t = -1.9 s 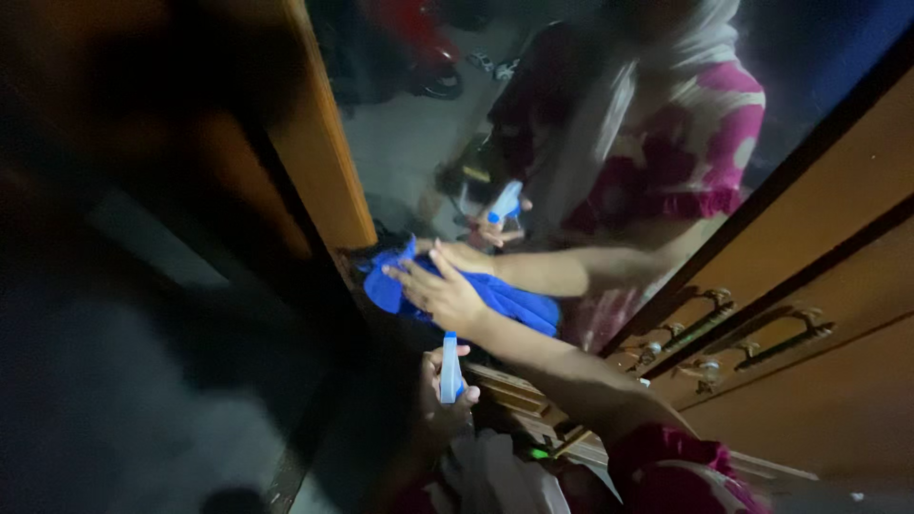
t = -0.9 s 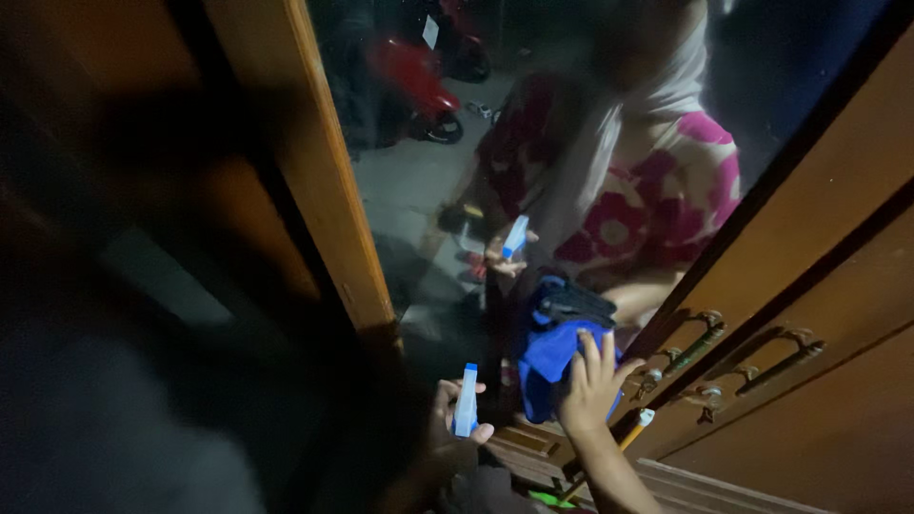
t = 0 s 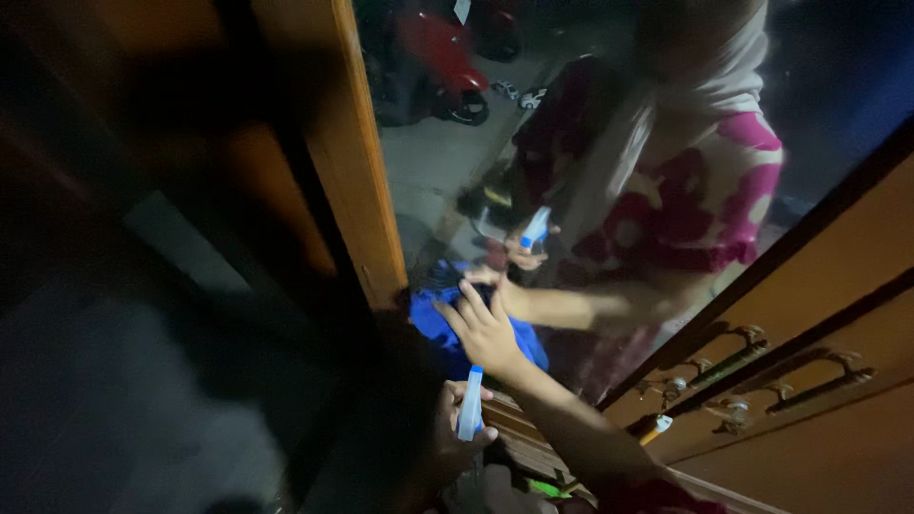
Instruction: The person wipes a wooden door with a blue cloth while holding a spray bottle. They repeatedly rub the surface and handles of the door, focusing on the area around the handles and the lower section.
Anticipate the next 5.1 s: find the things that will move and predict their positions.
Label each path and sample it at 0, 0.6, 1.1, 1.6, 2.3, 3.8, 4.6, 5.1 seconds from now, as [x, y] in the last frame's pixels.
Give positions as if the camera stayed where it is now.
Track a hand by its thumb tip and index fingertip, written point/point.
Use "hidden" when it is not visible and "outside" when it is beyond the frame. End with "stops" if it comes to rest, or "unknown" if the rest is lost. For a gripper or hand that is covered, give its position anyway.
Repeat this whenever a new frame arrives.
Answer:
blue cloth: [457, 331] [611, 252] [551, 332] [556, 339] [604, 288] [553, 332] [546, 331] [621, 221]
clear spray bottle with blue nozzle: [471, 408] [509, 405] [530, 425] [514, 404] [477, 408] [467, 413] [465, 409] [467, 417]
left hand: [495, 432]/[481, 391] [527, 430]/[515, 394] [549, 461]/[548, 399] [535, 435]/[531, 398] [501, 437]/[499, 409] [492, 439]/[487, 395] [488, 439]/[479, 395] [489, 449]/[483, 400]
right hand: [459, 325]/[441, 298] [630, 257]/[661, 239] [565, 349]/[562, 320] [563, 355]/[560, 334] [606, 291]/[656, 305] [562, 335]/[593, 342] [556, 331]/[585, 330] [610, 257]/[708, 221]

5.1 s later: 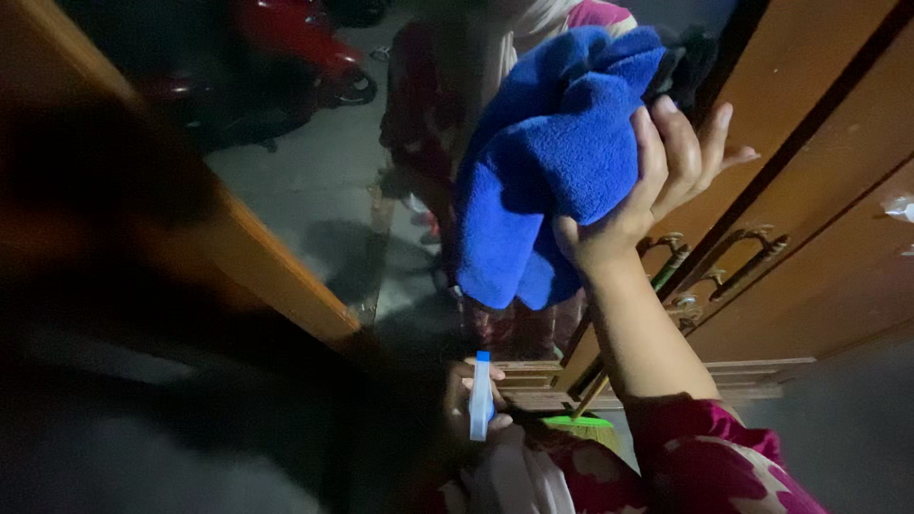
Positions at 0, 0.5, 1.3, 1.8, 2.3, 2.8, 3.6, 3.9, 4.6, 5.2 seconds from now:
blue cloth: [554, 164] [524, 302] [532, 276] [531, 230] [537, 291] [622, 291] [739, 308] [881, 232] [904, 302] [777, 341]
clear spray bottle with blue nozzle: [481, 400] [478, 404] [473, 410] [488, 408] [497, 400] [553, 390] [715, 370] [734, 373] [792, 388] [800, 379]
left hand: [514, 420]/[490, 377] [513, 423]/[482, 379] [506, 430]/[477, 389] [515, 431]/[493, 384] [528, 419]/[504, 378] [583, 408]/[557, 356] [733, 392]/[709, 344] [756, 399]/[748, 363] [817, 417]/[798, 358] [824, 398]/[809, 347]
right hand: [557, 206]/[638, 132] [546, 300]/[553, 286] [542, 272]/[575, 254] [536, 233]/[589, 207] [567, 285]/[562, 266] [625, 282]/[638, 271] [746, 299]/[781, 275] [876, 245]/outside [909, 300]/outside [788, 349]/[789, 311]

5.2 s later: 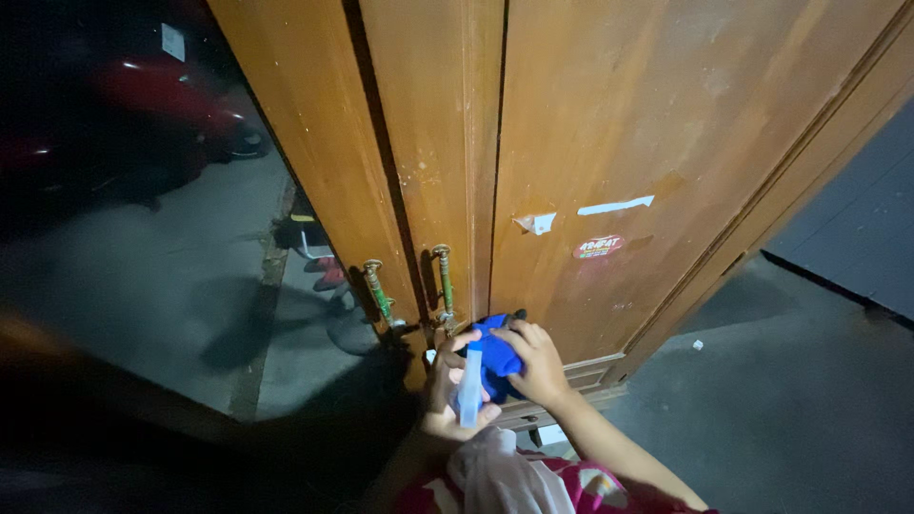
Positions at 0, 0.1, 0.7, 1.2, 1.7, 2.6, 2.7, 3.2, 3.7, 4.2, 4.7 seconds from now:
blue cloth: [494, 357] [511, 354] [497, 348] [534, 372] [502, 272] [485, 321] [487, 341] [427, 301] [445, 318] [409, 316] [446, 333]
clear spray bottle with blue nozzle: [470, 393] [466, 387] [479, 381] [496, 341] [469, 370] [450, 390] [448, 390] [450, 404] [412, 395] [381, 393] [384, 382]
left hand: [496, 407]/[472, 363] [494, 402]/[467, 357] [504, 399]/[481, 345] [522, 345]/[498, 321] [497, 386]/[482, 340] [475, 409]/[466, 367] [475, 411]/[466, 368] [474, 427]/[465, 378] [442, 411]/[424, 369] [411, 412]/[408, 368] [416, 404]/[410, 365]
right hand: [508, 363]/[498, 329] [523, 353]/[522, 321] [507, 361]/[496, 327] [555, 384]/[550, 346] [510, 288]/[518, 249] [494, 333]/[488, 299] [498, 353]/[489, 318] [447, 310]/[448, 273] [438, 329]/[463, 302] [408, 331]/[409, 306] [460, 336]/[472, 304]

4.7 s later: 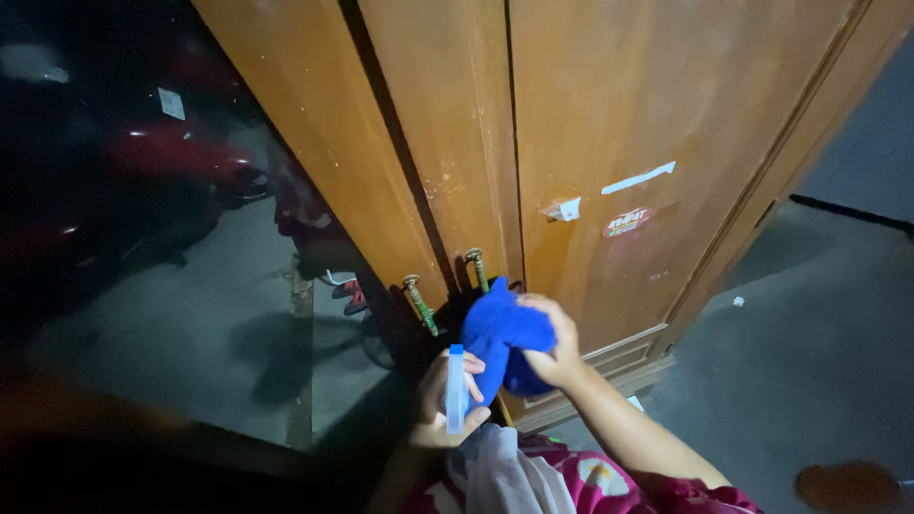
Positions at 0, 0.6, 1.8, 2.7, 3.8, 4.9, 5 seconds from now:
blue cloth: [503, 336] [546, 348] [583, 266] [522, 318] [475, 340] [501, 305] [514, 288]
clear spray bottle with blue nozzle: [456, 394] [518, 387] [548, 343] [470, 370] [439, 388] [493, 375] [491, 380]
left hand: [491, 410]/[478, 372] [547, 408]/[537, 365] [567, 353]/[544, 308] [489, 372]/[427, 322] [460, 397]/[409, 331] [516, 384]/[465, 314] [515, 384]/[463, 316]
right hand: [517, 336]/[523, 302] [551, 321]/[553, 289] [603, 256]/[625, 227] [521, 298]/[530, 272] [477, 347]/[484, 309] [528, 285]/[536, 259] [542, 273]/[553, 249]

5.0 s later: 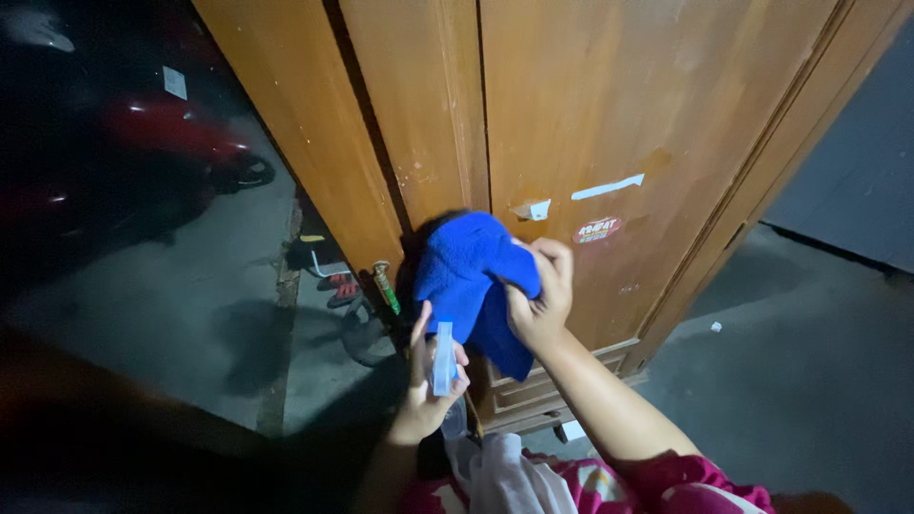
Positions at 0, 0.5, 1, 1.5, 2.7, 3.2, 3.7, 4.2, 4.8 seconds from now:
blue cloth: [474, 283] [495, 263] [503, 348] [512, 270] [617, 267] [628, 295] [629, 308] [525, 277] [492, 330]
clear spray bottle with blue nozzle: [446, 371] [443, 373] [451, 371] [477, 373] [534, 334] [527, 335] [525, 340] [471, 350] [443, 397]
left hand: [468, 376]/[424, 307] [468, 379]/[432, 317] [476, 381]/[438, 316] [499, 387]/[477, 319] [554, 341]/[526, 273] [546, 340]/[520, 275] [545, 346]/[526, 286] [490, 353]/[460, 311] [472, 407]/[442, 357]
right hand: [503, 270]/[514, 247] [516, 274]/[510, 253] [515, 342]/[512, 313] [496, 283]/[502, 249] [640, 263]/[658, 225] [655, 286]/[668, 251] [659, 296]/[678, 263] [541, 292]/[546, 249] [497, 356]/[502, 312]

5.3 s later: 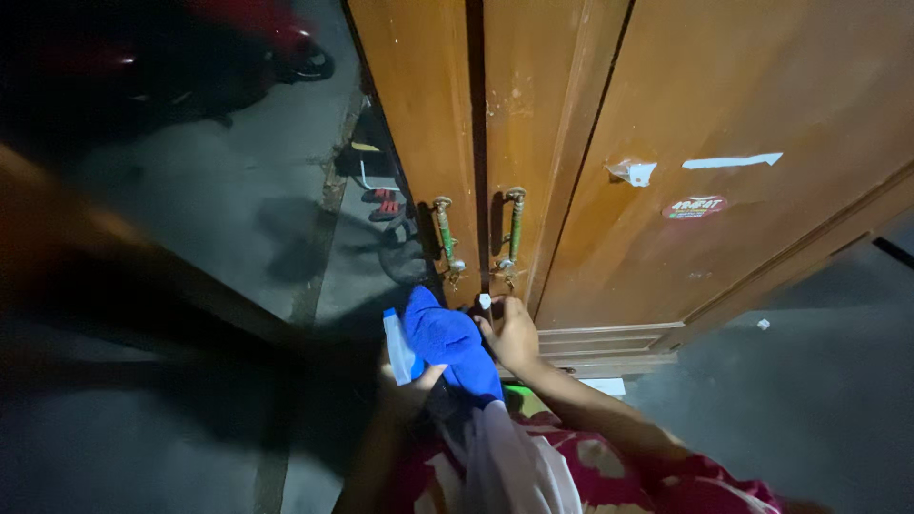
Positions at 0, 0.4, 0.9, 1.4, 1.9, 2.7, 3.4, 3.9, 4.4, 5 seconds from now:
blue cloth: [450, 346] [459, 343] [497, 341] [512, 332] [562, 281] [596, 289] [583, 257] [599, 250] [554, 271] [513, 318]
clear spray bottle with blue nozzle: [403, 357] [416, 355] [458, 346] [465, 331] [500, 313] [560, 305] [536, 320] [532, 324] [481, 316] [432, 306]
broom with green head and wooden handle: [494, 343] [512, 347] [535, 338] [535, 356] [536, 394] stops
left hand: [446, 362]/[430, 331] [456, 363]/[439, 332] [493, 360]/[477, 317] [502, 352]/[483, 295] [523, 318]/[512, 280] [584, 314]/[567, 263] [561, 332]/[546, 281] [559, 337]/[546, 283] [503, 317]/[480, 269] [443, 296]/[426, 251]
right hand: [480, 317]/[497, 301] [507, 315]/[519, 310] [530, 306]/[548, 309] [501, 357]/[515, 294] [570, 281]/[584, 229] [584, 299]/[598, 256] [587, 256]/[614, 211] [608, 249]/[641, 208] [548, 285]/[568, 236] [510, 328]/[510, 280]

